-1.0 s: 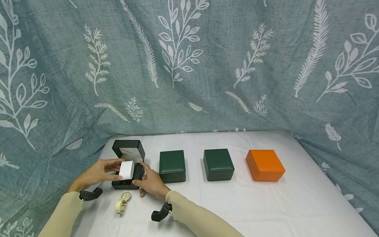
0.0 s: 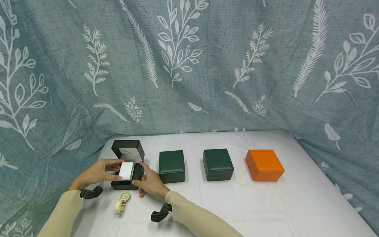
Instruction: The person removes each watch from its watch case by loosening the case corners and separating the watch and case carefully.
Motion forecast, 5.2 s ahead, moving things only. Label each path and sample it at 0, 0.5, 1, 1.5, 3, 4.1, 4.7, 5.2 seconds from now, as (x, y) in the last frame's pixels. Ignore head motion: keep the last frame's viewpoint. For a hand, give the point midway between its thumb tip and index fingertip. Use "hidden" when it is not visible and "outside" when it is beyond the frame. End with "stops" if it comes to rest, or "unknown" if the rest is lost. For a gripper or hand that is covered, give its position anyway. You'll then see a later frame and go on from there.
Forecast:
left hand: (130, 167) (131, 168) (132, 168) (132, 168) (138, 167) (155, 169) (162, 167) (164, 168)
right hand: (142, 170) (142, 170) (142, 170) (142, 170) (142, 171) (161, 166) (173, 163) (182, 162)

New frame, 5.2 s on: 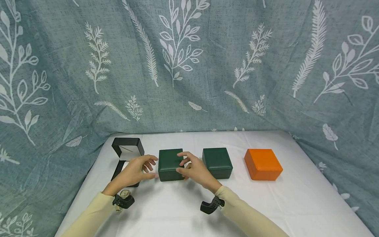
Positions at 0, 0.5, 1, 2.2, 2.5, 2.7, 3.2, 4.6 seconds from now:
right hand: (182, 160) (188, 163) (187, 166) (185, 161) (185, 161) (185, 160) (184, 161) (184, 156)

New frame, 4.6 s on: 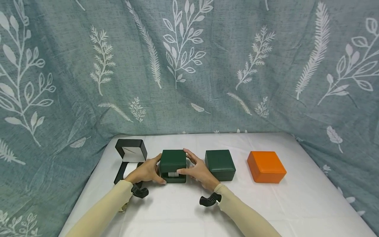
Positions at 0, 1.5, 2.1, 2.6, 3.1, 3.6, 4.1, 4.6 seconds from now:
right hand: (187, 157) (187, 148) (189, 145) (190, 149) (189, 151) (187, 157) (185, 161) (186, 163)

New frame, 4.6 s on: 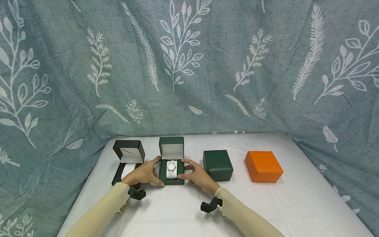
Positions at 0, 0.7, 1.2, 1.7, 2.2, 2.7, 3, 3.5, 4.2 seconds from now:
left hand: (168, 167) (169, 170) (173, 170) (176, 170) stops

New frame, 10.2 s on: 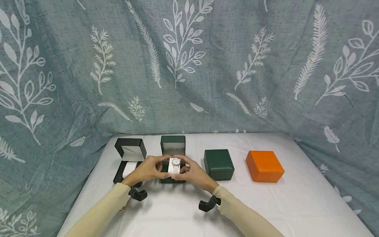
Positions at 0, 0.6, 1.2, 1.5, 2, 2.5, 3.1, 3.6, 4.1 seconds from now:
round watch with white strap: (176, 162) (177, 163) (177, 163) (178, 164) (178, 164) (179, 164) (180, 167) (178, 173) (177, 183)
right hand: (178, 164) (178, 166) (179, 166) (180, 165) (181, 165) (182, 165) (183, 165) (183, 166) (181, 172)

